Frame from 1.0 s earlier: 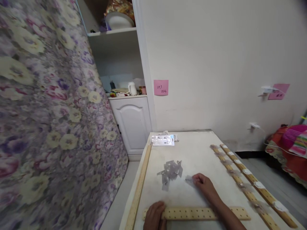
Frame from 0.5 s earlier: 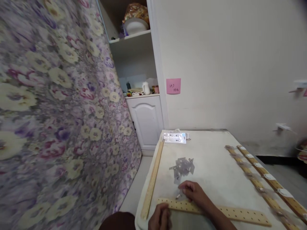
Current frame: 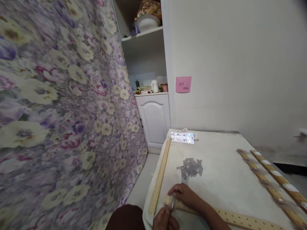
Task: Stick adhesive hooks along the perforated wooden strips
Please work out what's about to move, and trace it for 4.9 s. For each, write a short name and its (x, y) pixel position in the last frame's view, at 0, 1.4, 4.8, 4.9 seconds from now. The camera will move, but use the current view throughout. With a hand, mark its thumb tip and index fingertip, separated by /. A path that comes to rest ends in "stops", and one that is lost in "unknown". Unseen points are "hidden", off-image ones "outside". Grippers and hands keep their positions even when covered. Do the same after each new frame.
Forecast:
right hand: (176, 196)/(169, 196) (171, 202)/(166, 193) (198, 212)/(193, 215) (198, 207)/(193, 209)

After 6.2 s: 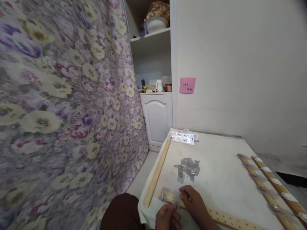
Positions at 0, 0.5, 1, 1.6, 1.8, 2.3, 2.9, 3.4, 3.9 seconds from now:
clear adhesive hook: (177, 201) (174, 199) (174, 199) (174, 198) (174, 198) (175, 198) (175, 198) (174, 197) (175, 195)
right hand: (184, 196)/(180, 193) (179, 196)/(178, 192) (180, 195)/(178, 192) (179, 196)/(178, 192) (179, 197)/(178, 192) (179, 198)/(178, 192) stops

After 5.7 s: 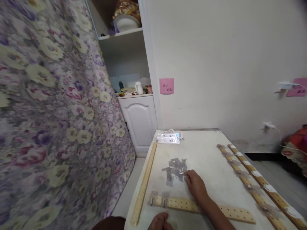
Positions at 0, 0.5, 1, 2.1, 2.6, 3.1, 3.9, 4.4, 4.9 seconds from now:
clear adhesive hook: (183, 175) (182, 181) (186, 207) (187, 216) (187, 217) (182, 209) (179, 205) stops
right hand: (188, 179)/(185, 178) (188, 182)/(186, 183) (191, 202)/(189, 205) (191, 207)/(189, 206) (191, 206)/(188, 205) (187, 201)/(183, 199) (182, 198)/(179, 198) (181, 202)/(178, 197) (181, 203)/(178, 197)

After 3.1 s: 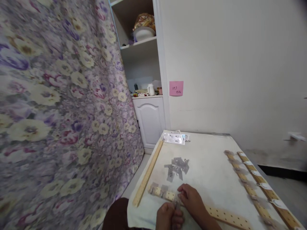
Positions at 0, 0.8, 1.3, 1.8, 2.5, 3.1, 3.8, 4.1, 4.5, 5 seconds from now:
clear adhesive hook: hidden hidden hidden hidden hidden hidden hidden (178, 171) (183, 173) (185, 184)
right hand: (182, 195)/(179, 193) (179, 193)/(176, 192) (178, 196)/(176, 191) (177, 197)/(176, 191) (177, 197)/(175, 188) (185, 186)/(183, 185) (178, 179)/(177, 176) (183, 177)/(177, 173) (187, 176)/(185, 178) (192, 187)/(192, 186)

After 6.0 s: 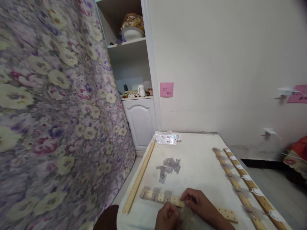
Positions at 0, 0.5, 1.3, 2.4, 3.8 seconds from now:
clear adhesive hook: (182, 211) (183, 208) (180, 202) stops
right hand: (189, 203)/(183, 203) (188, 199)/(185, 197) (185, 198)/(180, 195) (184, 202)/(181, 196) (196, 214)/(192, 204)

